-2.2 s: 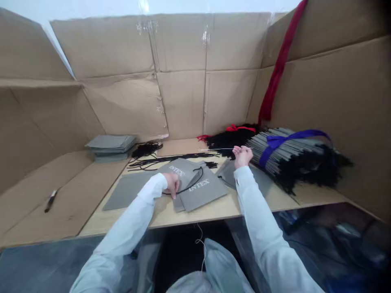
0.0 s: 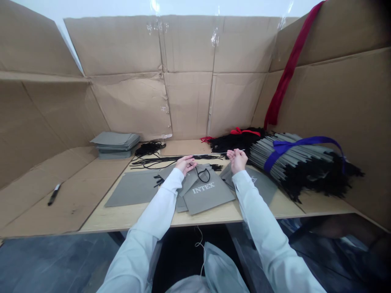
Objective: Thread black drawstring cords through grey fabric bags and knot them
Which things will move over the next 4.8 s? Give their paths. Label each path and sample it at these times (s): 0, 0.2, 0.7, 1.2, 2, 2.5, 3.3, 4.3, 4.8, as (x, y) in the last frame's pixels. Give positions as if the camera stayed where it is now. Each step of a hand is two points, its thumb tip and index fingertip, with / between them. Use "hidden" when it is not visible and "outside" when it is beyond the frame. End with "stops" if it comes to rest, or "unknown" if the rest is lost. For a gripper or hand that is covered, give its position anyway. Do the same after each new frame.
grey INTEX fabric bag: (186, 180) (186, 180) (186, 180) (186, 180) (186, 180) (186, 180) (186, 180) (185, 171) (187, 170)
black drawstring cord: (202, 174) (202, 174) (202, 175) (201, 174) (200, 173) (198, 170) (205, 166) (211, 172) (211, 174)
long metal threading needle: (219, 154) (218, 154) (218, 155) (216, 156) (215, 156) (212, 158) (235, 158) (241, 159) (239, 164)
right hand: (238, 148)/(236, 151) (236, 148)/(235, 151) (235, 148)/(233, 151) (231, 148)/(230, 152) (232, 153)/(232, 152) (195, 156)/(193, 160) (204, 158)/(207, 161) (211, 161)/(212, 161) (211, 164)/(211, 166)

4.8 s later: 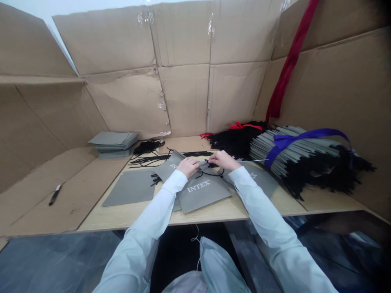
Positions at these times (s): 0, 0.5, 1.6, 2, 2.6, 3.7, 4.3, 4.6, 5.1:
grey INTEX fabric bag: (181, 168) (183, 173) (185, 181) (186, 183) (186, 181) (191, 179) (202, 172) (209, 170) (211, 171)
black drawstring cord: (210, 171) (206, 167) (199, 170) (200, 171) (202, 167) (197, 157) (177, 152) (181, 155) (182, 161)
long metal threading needle: (238, 160) (234, 161) (234, 159) (234, 160) (223, 160) hidden hidden hidden hidden
left hand: (199, 169)/(200, 169) (195, 162)/(196, 163) (197, 166)/(197, 166) (198, 167)/(198, 165) (195, 163)/(196, 162) (195, 158)/(194, 156) (180, 153)/(182, 150) (179, 156)/(179, 153) (180, 163)/(181, 161)
right hand: (209, 161)/(209, 163) (207, 158)/(206, 160) (202, 166)/(205, 167) (202, 167)/(204, 168) (210, 155)/(207, 149) (204, 154)/(204, 154) (214, 149)/(216, 150) (220, 149)/(223, 150) (219, 150)/(222, 152)

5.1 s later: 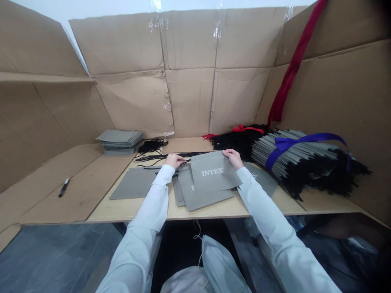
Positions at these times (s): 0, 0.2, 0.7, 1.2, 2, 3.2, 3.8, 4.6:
grey INTEX fabric bag: (214, 171) (218, 174) (219, 172) (218, 171) (213, 169) (210, 171) (212, 175) (203, 177)
black drawstring cord: (186, 160) (188, 164) (191, 160) (191, 155) (188, 154) (186, 157) (183, 158) (171, 170)
left hand: (184, 162)/(185, 160) (187, 165)/(188, 164) (190, 160)/(190, 160) (191, 158)/(189, 155) (189, 157)/(189, 153) (187, 158)/(185, 156) (188, 157)/(185, 153) (201, 163)/(207, 160)
right hand: (223, 151)/(225, 152) (224, 152)/(227, 152) (226, 151)/(227, 153) (229, 149)/(230, 153) (225, 150)/(226, 150) (223, 151)/(224, 151) (220, 153)/(220, 152) (211, 161)/(211, 155)

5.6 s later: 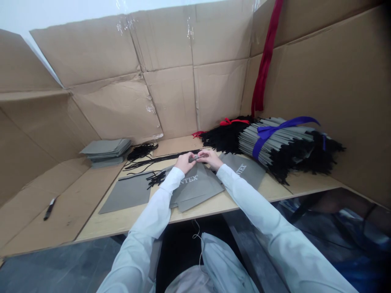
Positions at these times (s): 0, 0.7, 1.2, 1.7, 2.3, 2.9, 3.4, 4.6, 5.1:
grey INTEX fabric bag: (191, 179) (189, 181) (189, 181) (195, 179) (200, 175) (195, 174) (192, 177) (200, 173) (199, 171)
black drawstring cord: (158, 176) (158, 176) (158, 176) (158, 176) (165, 172) (164, 166) (163, 166) (168, 168) (166, 167)
left hand: (196, 162)/(195, 159) (195, 160)/(194, 159) (194, 160)/(193, 158) (179, 154)/(180, 153) (170, 174)/(168, 171) (167, 161)/(165, 163) (164, 161)/(162, 162) (168, 167)/(167, 165) (167, 165)/(166, 164)
right hand: (198, 161)/(198, 158) (199, 160)/(199, 159) (201, 159)/(201, 158) (202, 155)/(204, 151) (206, 154)/(208, 151) (205, 156)/(207, 155) (207, 163)/(204, 158) (210, 153)/(211, 151) (209, 153)/(211, 150)

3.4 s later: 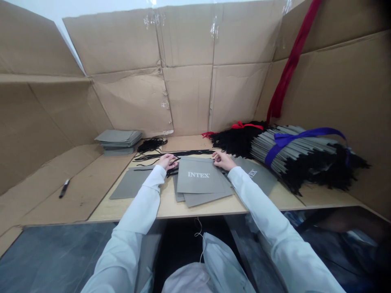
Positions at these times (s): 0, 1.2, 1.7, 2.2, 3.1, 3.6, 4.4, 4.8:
grey INTEX fabric bag: (200, 175) (208, 172) (208, 170) (206, 170) (203, 175) (204, 172) stops
left hand: (174, 156)/(172, 156) (178, 162)/(177, 161) (177, 160)/(176, 159) (175, 156)/(175, 156) (175, 157)/(174, 156) (171, 156)/(168, 154) (173, 163)/(173, 161) (178, 165)/(178, 161)
right hand: (216, 163)/(214, 158) (221, 154)/(222, 152) (220, 154)/(223, 151) (221, 153)/(223, 150) (214, 159)/(213, 153) (215, 159)/(214, 152) stops

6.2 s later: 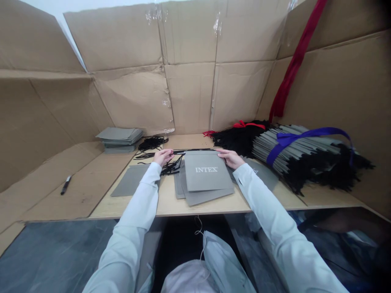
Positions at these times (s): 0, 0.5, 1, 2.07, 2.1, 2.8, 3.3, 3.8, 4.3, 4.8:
black drawstring cord: (176, 155) (178, 155) (178, 154) (178, 159) (178, 159) (181, 162) (182, 161) (183, 156) stops
left hand: (172, 152)/(172, 151) (176, 153)/(176, 151) (175, 152)/(176, 152) (176, 153)/(178, 154) (176, 153)/(179, 154) (178, 151)/(181, 154) (183, 154)/(184, 154) (180, 155)/(179, 153) (180, 156)/(178, 156) (185, 161)/(184, 159)
right hand: (218, 156)/(216, 150) (217, 154)/(216, 147) (217, 154)/(217, 147) (218, 150)/(218, 146) (219, 150)/(219, 145) (224, 146)/(227, 148) (228, 144)/(229, 147) (232, 143)/(231, 147) stops

